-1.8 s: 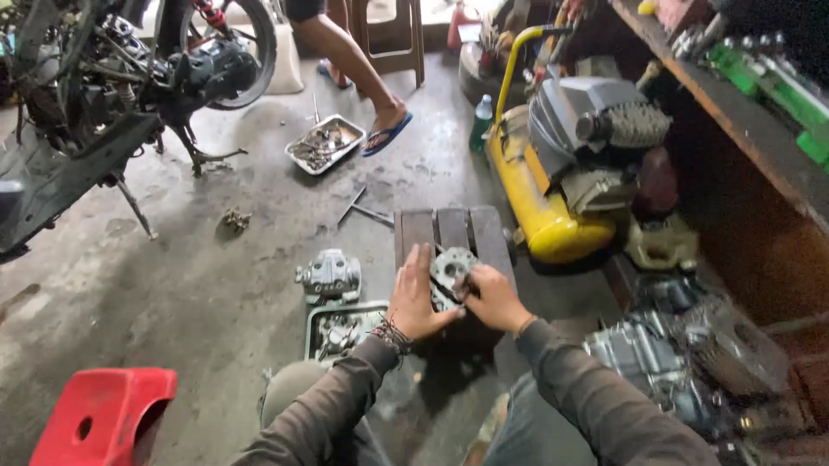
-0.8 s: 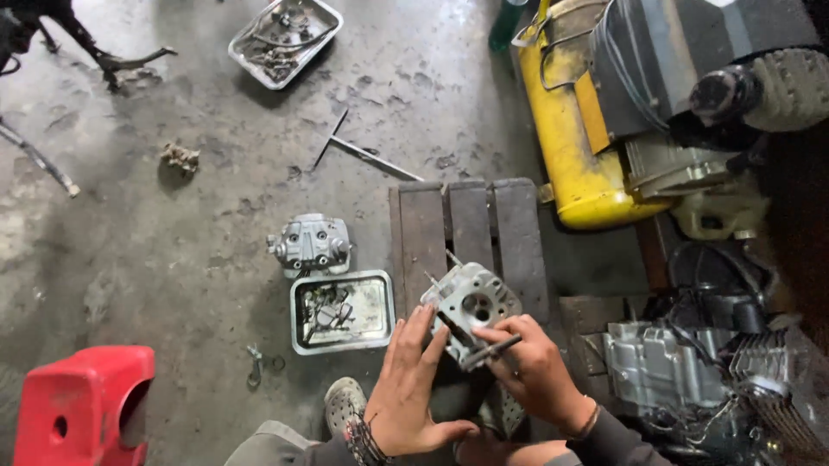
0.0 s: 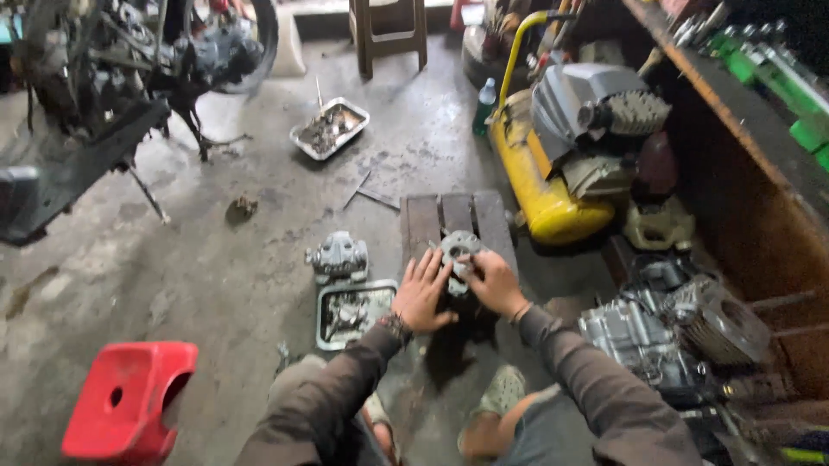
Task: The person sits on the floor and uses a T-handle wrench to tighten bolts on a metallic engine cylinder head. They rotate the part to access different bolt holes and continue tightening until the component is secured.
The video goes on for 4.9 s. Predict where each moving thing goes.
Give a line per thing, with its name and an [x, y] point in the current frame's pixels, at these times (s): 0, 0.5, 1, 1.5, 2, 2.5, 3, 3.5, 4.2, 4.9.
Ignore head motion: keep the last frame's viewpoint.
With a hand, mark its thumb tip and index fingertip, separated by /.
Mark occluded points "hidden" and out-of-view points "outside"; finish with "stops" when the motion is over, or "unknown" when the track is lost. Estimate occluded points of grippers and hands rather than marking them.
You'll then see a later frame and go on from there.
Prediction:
right hand: [462, 273]/[467, 266] [465, 280]/[467, 274] [470, 278]/[470, 268] [466, 280]/[470, 273] [466, 280]/[470, 274] [466, 282]/[471, 276] [464, 283]/[478, 283] [471, 281]/[476, 284] [465, 282]/[477, 276] [469, 280]/[473, 276]

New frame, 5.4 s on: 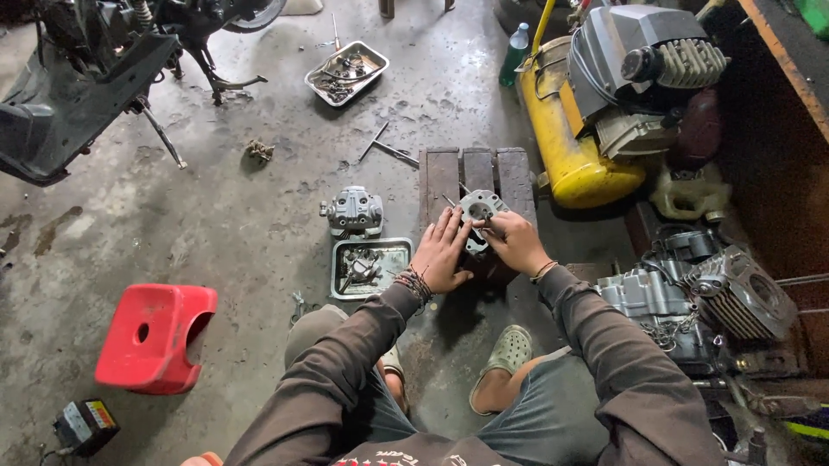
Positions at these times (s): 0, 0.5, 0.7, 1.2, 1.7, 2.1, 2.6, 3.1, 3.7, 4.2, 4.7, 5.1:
T-handle wrench with dark grip: [488, 227] [490, 224] [489, 225] [489, 225] [489, 224] [489, 224] [492, 219] [531, 198] [526, 200] [511, 212] stops
right hand: [483, 235]/[486, 231] [479, 234]/[484, 224] [481, 234]/[490, 228] [481, 235]/[492, 231] [484, 236]/[487, 227] [482, 234]/[493, 230] [485, 231]/[492, 229] [518, 198]/[517, 202] [518, 204]/[514, 206] [500, 220]/[506, 217] stops

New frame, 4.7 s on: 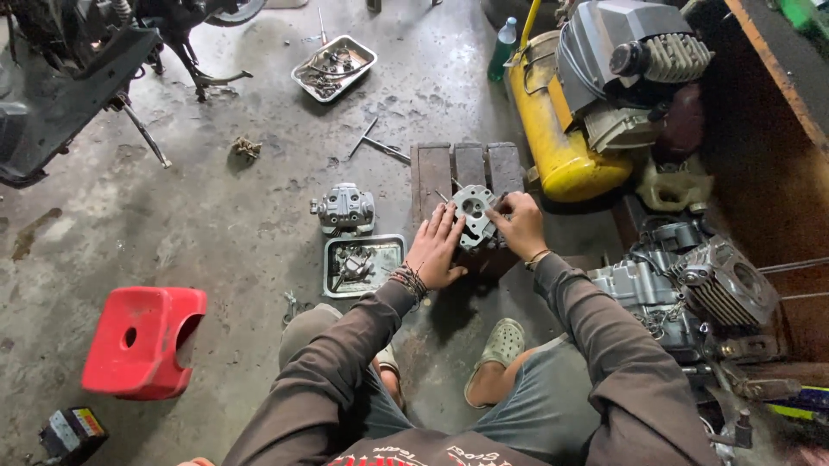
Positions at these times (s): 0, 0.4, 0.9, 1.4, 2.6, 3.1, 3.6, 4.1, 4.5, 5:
T-handle wrench with dark grip: [497, 207] [500, 205] [498, 204] [497, 205] [503, 203] [536, 188] [530, 193] [519, 200] [521, 184] [511, 152]
right hand: [485, 211]/[497, 210] [488, 212]/[499, 211] [488, 213]/[495, 209] [483, 212]/[496, 211] [491, 209]/[498, 209] [535, 182]/[529, 186] [520, 188]/[515, 187] [507, 196]/[503, 195] [507, 184]/[501, 182] [497, 168]/[494, 162]

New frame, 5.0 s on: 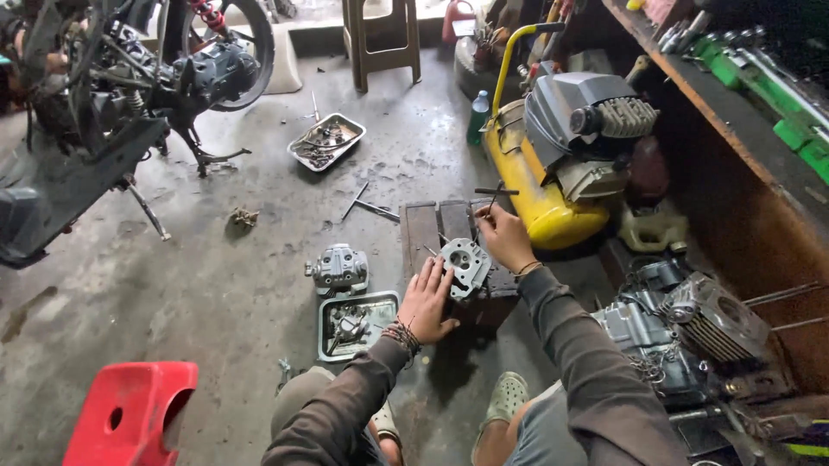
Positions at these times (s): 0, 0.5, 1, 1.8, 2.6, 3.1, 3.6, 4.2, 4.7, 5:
T-handle wrench with dark grip: [491, 206] [486, 219] [490, 222] [497, 228] [499, 240] [502, 279] [541, 264] [539, 254] [514, 268] [520, 263]
left hand: [457, 326]/[452, 267] [457, 327]/[452, 268] [458, 327]/[451, 268] [458, 328]/[452, 268] [458, 327]/[452, 268] [463, 308]/[453, 267] [468, 306]/[455, 264] [452, 272]/[449, 257] [443, 251]/[449, 263] [422, 255]/[428, 243]
right hand: [479, 221]/[476, 216] [477, 229]/[471, 226] [480, 233]/[474, 229] [483, 236]/[480, 232] [483, 243]/[477, 240] [482, 268]/[473, 262] [517, 254]/[504, 244] [531, 237]/[513, 233] [494, 255]/[480, 251] [505, 250]/[492, 245]

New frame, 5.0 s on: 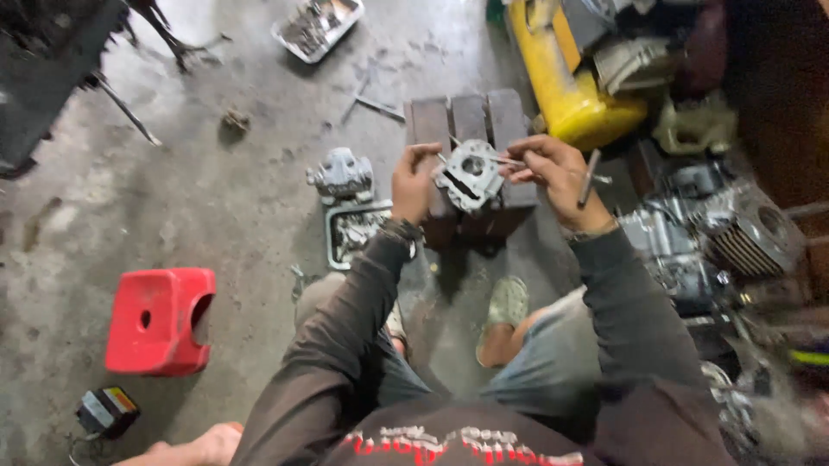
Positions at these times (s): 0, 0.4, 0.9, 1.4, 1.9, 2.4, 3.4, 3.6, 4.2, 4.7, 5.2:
silver engine cylinder head: [470, 175] [478, 171] [480, 169] [467, 156] [430, 119] [434, 129] [420, 140] [421, 137] [433, 139] stops
T-handle wrench with dark grip: [544, 168] [549, 161] [537, 158] [568, 161] [540, 184] [504, 179] [492, 193] [497, 197] [500, 201] [497, 191] [498, 199]
left hand: [430, 160]/[437, 145] [502, 209]/[467, 144] [488, 200]/[469, 141] [472, 178]/[439, 132] [396, 112]/[430, 124] [398, 134]/[440, 124] [413, 141]/[388, 143] [416, 146]/[385, 136] [425, 145]/[402, 136] [437, 155]/[406, 140] [432, 155]/[405, 141]
right hand: [527, 152]/[512, 146] [529, 143]/[516, 139] [515, 142]/[504, 138] [546, 137]/[535, 125] [527, 158]/[521, 139] [493, 166]/[490, 139] [475, 176]/[466, 153] [475, 172]/[464, 156] [479, 177]/[464, 159] [483, 170]/[467, 157] [476, 174]/[459, 161]

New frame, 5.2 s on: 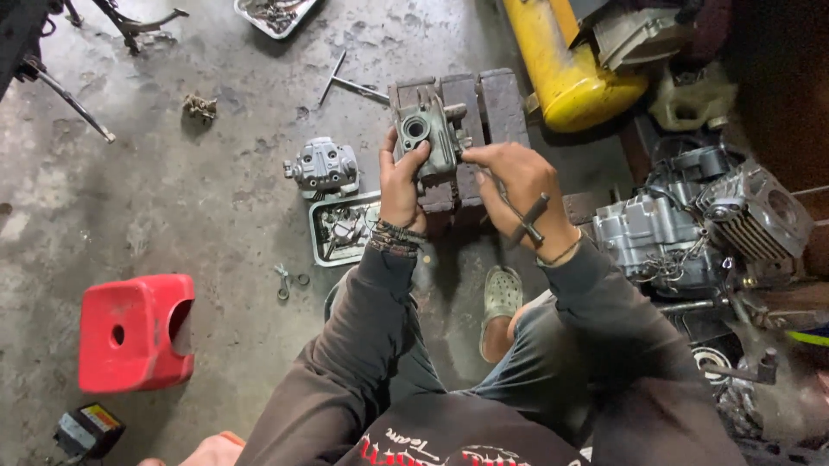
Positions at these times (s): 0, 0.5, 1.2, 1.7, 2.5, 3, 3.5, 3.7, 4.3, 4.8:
silver engine cylinder head: [427, 133] [428, 138] [420, 137] [426, 139] [441, 146] [446, 147] [440, 145] stops
left hand: [426, 147]/[394, 130] [426, 144]/[396, 131] [410, 137]/[385, 134] [420, 140]/[398, 131] [438, 147]/[411, 133] [439, 148]/[412, 136] [435, 146]/[411, 136] [433, 144]/[411, 137] stops
right hand: [481, 171]/[461, 157] [473, 168]/[458, 156] [479, 169]/[468, 153] [472, 174]/[467, 164] [483, 171]/[477, 166] [483, 173]/[479, 171] [490, 167]/[483, 166] [483, 172]/[476, 171] [486, 174]/[479, 170] [493, 174]/[485, 176]

